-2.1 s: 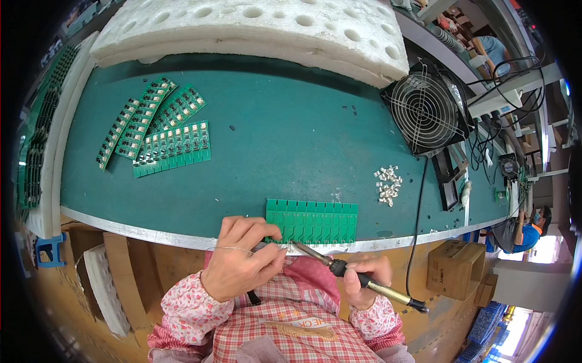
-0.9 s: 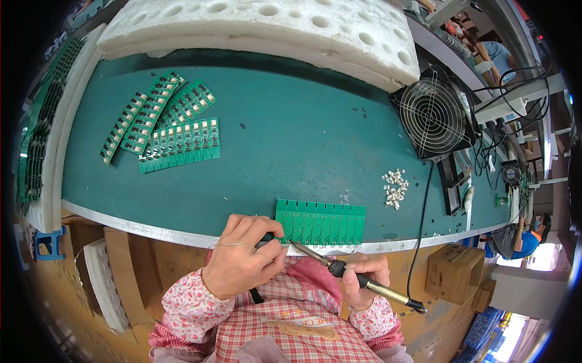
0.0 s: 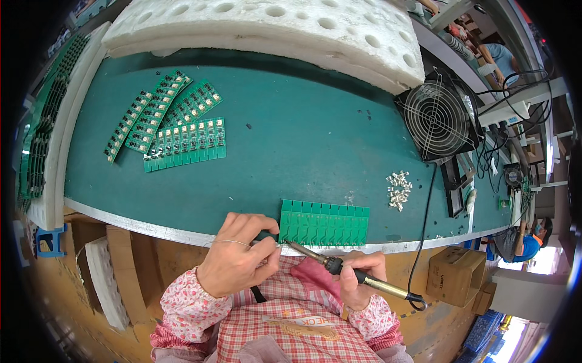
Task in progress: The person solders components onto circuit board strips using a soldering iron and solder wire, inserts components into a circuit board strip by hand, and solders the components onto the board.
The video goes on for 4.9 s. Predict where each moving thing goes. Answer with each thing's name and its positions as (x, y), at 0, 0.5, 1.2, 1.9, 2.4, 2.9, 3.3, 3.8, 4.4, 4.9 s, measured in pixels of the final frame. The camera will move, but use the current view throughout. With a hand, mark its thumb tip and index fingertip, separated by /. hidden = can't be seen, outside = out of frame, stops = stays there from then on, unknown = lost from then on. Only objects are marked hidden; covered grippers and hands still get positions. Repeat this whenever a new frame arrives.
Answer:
soldering iron: (351, 272) (351, 275) (356, 267) (377, 221) (389, 208) (390, 207) (388, 210) (343, 236) (354, 219) (383, 182)
green circuit board panel: (325, 224) (325, 224) (325, 224) (324, 223) (330, 185) (333, 186) (333, 185) (323, 187) (315, 196) (309, 195)
thin solder wire: (244, 243) (245, 245) (243, 258) (251, 205) (276, 146) (282, 149) (280, 146) (246, 82) (249, 110) (250, 120)
left hand: (272, 251)/(266, 251) (272, 250)/(266, 251) (273, 261)/(268, 261) (268, 227)/(286, 214) (278, 168)/(287, 160) (279, 169)/(293, 161) (282, 168)/(295, 160) (257, 126)/(297, 164) (260, 233)/(253, 221) (286, 158)/(272, 157)
right hand: (337, 267)/(349, 263) (336, 268)/(349, 264) (333, 275)/(338, 267) (371, 228)/(374, 215) (371, 207)/(385, 197) (371, 210)/(386, 198) (371, 210)/(381, 203) (327, 244)/(331, 236) (330, 226)/(345, 206) (350, 199)/(363, 180)

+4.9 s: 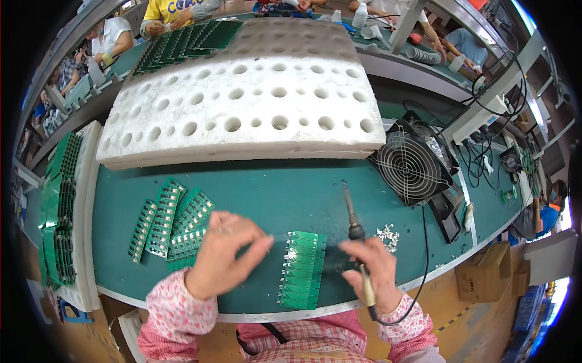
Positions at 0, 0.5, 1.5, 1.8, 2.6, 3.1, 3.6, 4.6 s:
soldering iron: (360, 250) (354, 253) (346, 260) stops
thin solder wire: (238, 229) (245, 230) (249, 238) (249, 238) (249, 238) (252, 237) (247, 233) (245, 239)
left hand: (273, 253)/(262, 254) (272, 238)/(261, 245) (273, 245)/(265, 248) (273, 244)/(265, 248) (274, 244)/(268, 246) (276, 245)/(270, 245) (274, 241)/(276, 238) (272, 249)/(268, 250)
right hand: (334, 270)/(342, 253) (348, 246)/(350, 246) (336, 257)/(341, 254) (338, 258)/(343, 255) (332, 263)/(338, 258) (333, 260)/(337, 256) (339, 261)/(342, 256) (348, 256)/(346, 254)

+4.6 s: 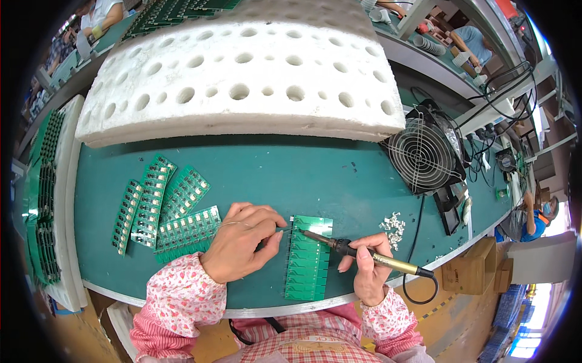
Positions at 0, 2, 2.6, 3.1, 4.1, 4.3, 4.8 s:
soldering iron: (360, 253) (360, 255) (355, 262) (354, 263) (354, 263) (358, 263) (357, 270)
thin solder wire: (246, 225) (248, 225) (254, 228) stops
left hand: (276, 237)/(272, 238) (277, 238)/(275, 232) (279, 244)/(275, 241) (279, 243)/(277, 239) (282, 243)/(279, 237) (278, 243)/(276, 237) (279, 251)/(274, 248)
right hand: (360, 247)/(356, 243) (359, 253)/(355, 248) (355, 258)/(352, 254) (352, 260)/(349, 255) (350, 260)/(348, 254) (354, 261)/(352, 256) (355, 265)/(351, 262)

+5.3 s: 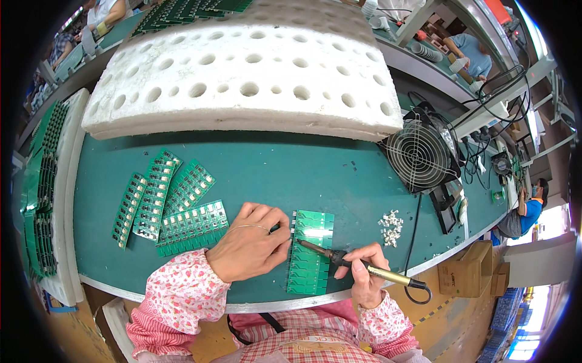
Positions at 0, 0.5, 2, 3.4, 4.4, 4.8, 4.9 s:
soldering iron: (356, 263) (358, 264) (354, 274) (354, 271) (342, 267) (331, 275) (346, 276)
green circuit board panel: (310, 253) (310, 253) (310, 253) (310, 253) (313, 242) (308, 248) (307, 252)
thin solder wire: (260, 228) (261, 228) (258, 233) (264, 234) (286, 267) (247, 276) (232, 262)
left hand: (284, 246)/(283, 236) (284, 244)/(283, 237) (282, 253)/(283, 245) (286, 250)/(284, 243) (310, 275)/(308, 270) (284, 284)/(277, 284) (269, 269)/(262, 271)
right hand: (353, 259)/(350, 257) (355, 260)/(351, 258) (351, 270)/(349, 266) (350, 268)/(347, 264) (325, 268)/(328, 263) (318, 278)/(320, 275) (328, 275)/(332, 271)

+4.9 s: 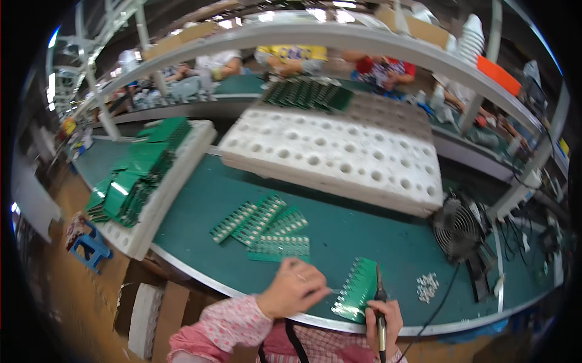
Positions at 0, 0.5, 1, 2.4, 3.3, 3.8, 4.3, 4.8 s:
soldering iron: (381, 313) (399, 325) (389, 322) (389, 319) (387, 319) (392, 323) (387, 324) (384, 325)
thin solder wire: (301, 278) (321, 258) (321, 261) (322, 265) stops
left hand: (325, 292)/(320, 290) (335, 281)/(325, 279) (333, 288)/(325, 285) (335, 288)/(333, 284) (337, 288)/(335, 283) (334, 290)/(332, 285) (335, 294)/(333, 289) (335, 294)/(333, 290)
right hand: (367, 311)/(371, 305) (394, 320)/(395, 317) (388, 317)/(386, 315) (389, 315)/(386, 313) (384, 315)/(383, 313) (392, 318)/(390, 318) (386, 320)/(384, 320) (382, 319)/(381, 320)

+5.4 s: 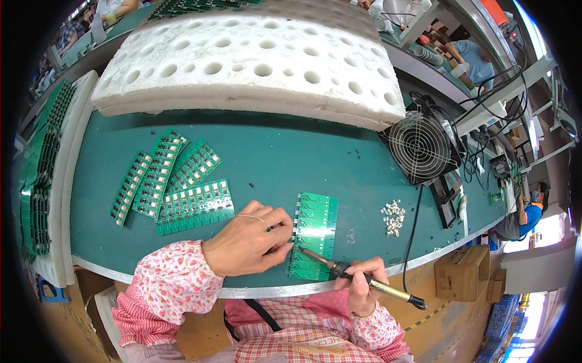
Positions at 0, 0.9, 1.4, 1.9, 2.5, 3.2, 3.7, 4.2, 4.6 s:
soldering iron: (357, 276) (353, 279) (362, 281) (356, 282) (355, 285) (355, 283) (354, 283) (333, 298) (362, 281)
thin solder wire: (257, 218) (259, 220) (252, 225) (256, 233) (258, 235) (260, 234) (255, 234) (267, 305) (230, 276)
left hand: (286, 249)/(283, 243) (288, 250)/(287, 240) (276, 255)/(272, 251) (284, 262)/(283, 255) (283, 261)/(284, 255) (285, 260)/(285, 254) (281, 255)/(281, 249) (299, 306)/(301, 304) (270, 283)/(264, 286)
right hand: (352, 272)/(350, 270) (345, 275)/(346, 271) (360, 275)/(356, 272) (354, 279)/(350, 276) (349, 281)/(349, 277) (349, 279)/(348, 276) (347, 278)/(347, 276) (321, 304)/(320, 296) (339, 286)/(345, 281)

